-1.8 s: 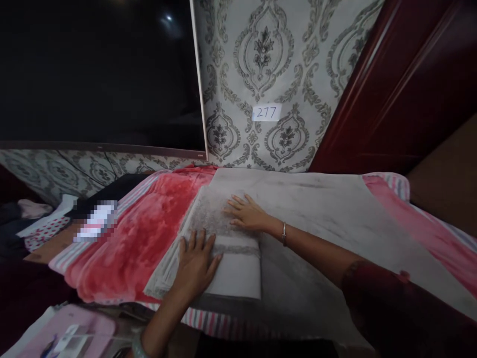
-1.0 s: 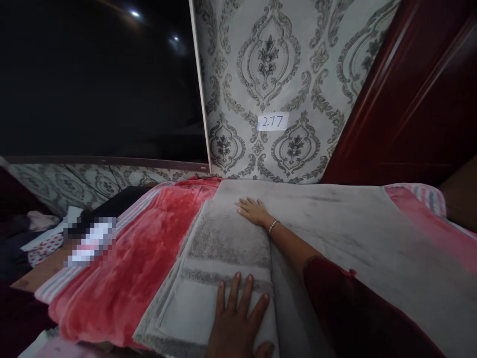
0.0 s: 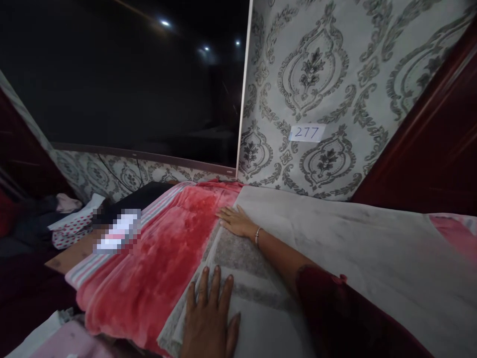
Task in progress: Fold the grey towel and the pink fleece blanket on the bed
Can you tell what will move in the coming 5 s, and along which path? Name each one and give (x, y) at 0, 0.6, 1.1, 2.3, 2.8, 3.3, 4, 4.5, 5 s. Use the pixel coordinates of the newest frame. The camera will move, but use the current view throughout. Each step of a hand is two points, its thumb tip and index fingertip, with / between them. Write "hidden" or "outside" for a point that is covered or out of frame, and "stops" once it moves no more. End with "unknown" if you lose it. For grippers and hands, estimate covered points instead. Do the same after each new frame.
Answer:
folded grey towel with light stripes: (247, 264) (247, 264) (255, 266) (377, 242) (351, 296) (317, 297) (299, 292) (303, 290) (307, 296)
left hand: (227, 309)/(232, 278) (226, 308)/(231, 277) (213, 324)/(212, 295) (287, 322)/(289, 298) (270, 263)/(262, 246) (286, 262)/(282, 240) (266, 240)/(257, 225) (257, 233)/(244, 229) (265, 231)/(255, 230)
right hand: (219, 222)/(215, 214) (236, 205)/(235, 201) (259, 223)/(264, 214) (419, 128)/(434, 117) outside (348, 279)/(344, 252) (328, 274)/(331, 254) (370, 284)/(377, 275) (366, 282)/(368, 270)

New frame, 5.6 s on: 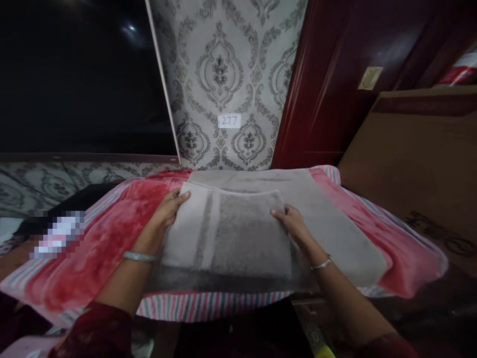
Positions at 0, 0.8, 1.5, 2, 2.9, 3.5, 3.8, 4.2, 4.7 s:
left hand: (194, 194)/(190, 192) (193, 210)/(184, 206) (210, 215)/(205, 203) (217, 233)/(214, 219) (194, 266)/(193, 240) (174, 255)/(193, 237) (169, 266)/(187, 242) (212, 223)/(210, 210) (201, 205)/(203, 200)
right hand: (271, 211)/(270, 210) (260, 211)/(263, 198) (252, 207)/(257, 199) (253, 207)/(256, 199) (258, 227)/(257, 213) (280, 247)/(261, 229) (278, 262)/(263, 245) (240, 226)/(241, 209) (239, 226)/(243, 211)

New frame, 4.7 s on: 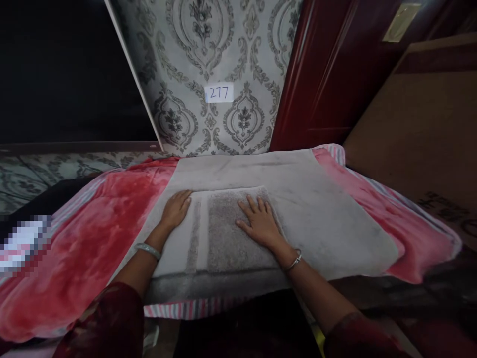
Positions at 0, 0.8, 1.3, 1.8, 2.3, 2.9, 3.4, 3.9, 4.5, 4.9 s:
left hand: (190, 199)/(193, 193) (174, 207)/(175, 209) (177, 199)/(174, 196) (204, 214)/(200, 199) (204, 217)/(200, 202) (169, 267)/(186, 243) (155, 245)/(157, 234) (169, 177)/(169, 185) (212, 217)/(207, 202) (211, 217)/(205, 201)
right hand: (236, 221)/(239, 202) (238, 222)/(239, 205) (236, 219)/(239, 201) (240, 220)/(242, 203) (273, 236)/(269, 219) (293, 257)/(274, 230) (284, 231)/(275, 221) (285, 162)/(283, 162) (246, 208)/(248, 194) (240, 205)/(241, 191)

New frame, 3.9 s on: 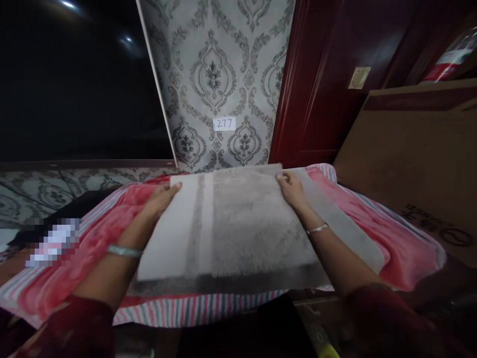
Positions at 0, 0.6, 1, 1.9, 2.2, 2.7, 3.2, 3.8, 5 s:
folded grey towel with light stripes: (227, 222) (231, 232) stops
left hand: (186, 184)/(184, 192) (216, 223)/(212, 211) (215, 223)/(211, 210) unknown
right hand: (276, 176)/(275, 176) (246, 216)/(248, 205) (240, 213)/(242, 201) (265, 214)/(267, 204) (225, 235)/(231, 214) (258, 242)/(265, 226) (243, 218)/(241, 207) (241, 204)/(242, 198) (250, 227)/(252, 213)

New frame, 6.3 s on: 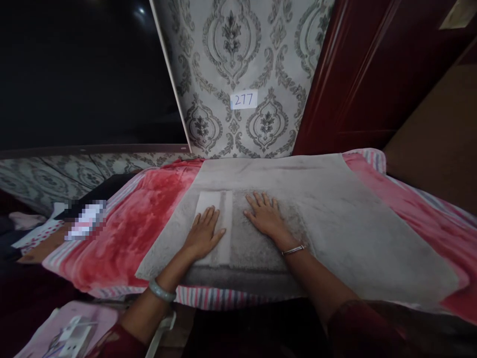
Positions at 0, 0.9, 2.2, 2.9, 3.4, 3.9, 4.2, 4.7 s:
left hand: (224, 230)/(220, 212) (197, 218)/(196, 208) (215, 236)/(214, 221) (201, 225)/(196, 213) (204, 217)/(202, 217) (206, 215)/(206, 212) stops
right hand: (244, 211)/(247, 197) (245, 210)/(247, 196) (298, 232)/(299, 218) (301, 224)/(305, 210) (301, 228)/(301, 216) (293, 210)/(297, 201) (280, 203)/(287, 194) (280, 201)/(285, 189)

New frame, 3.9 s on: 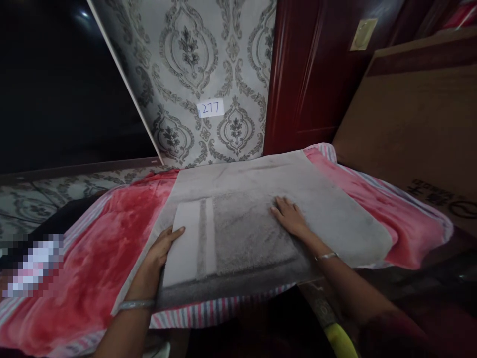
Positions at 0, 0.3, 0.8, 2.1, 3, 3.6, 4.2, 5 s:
left hand: (187, 230)/(188, 226) (186, 229)/(186, 224) (186, 230)/(187, 227) (187, 226)/(184, 221) (179, 258)/(179, 248) (205, 277)/(200, 265) (237, 249)/(228, 225) (230, 222)/(237, 210)
right hand: (270, 208)/(273, 199) (258, 203)/(263, 194) (258, 202)/(260, 190) (264, 219)/(267, 221) (257, 248)/(265, 250) (257, 257)/(264, 259) (241, 231)/(238, 213) (242, 235)/(245, 213)

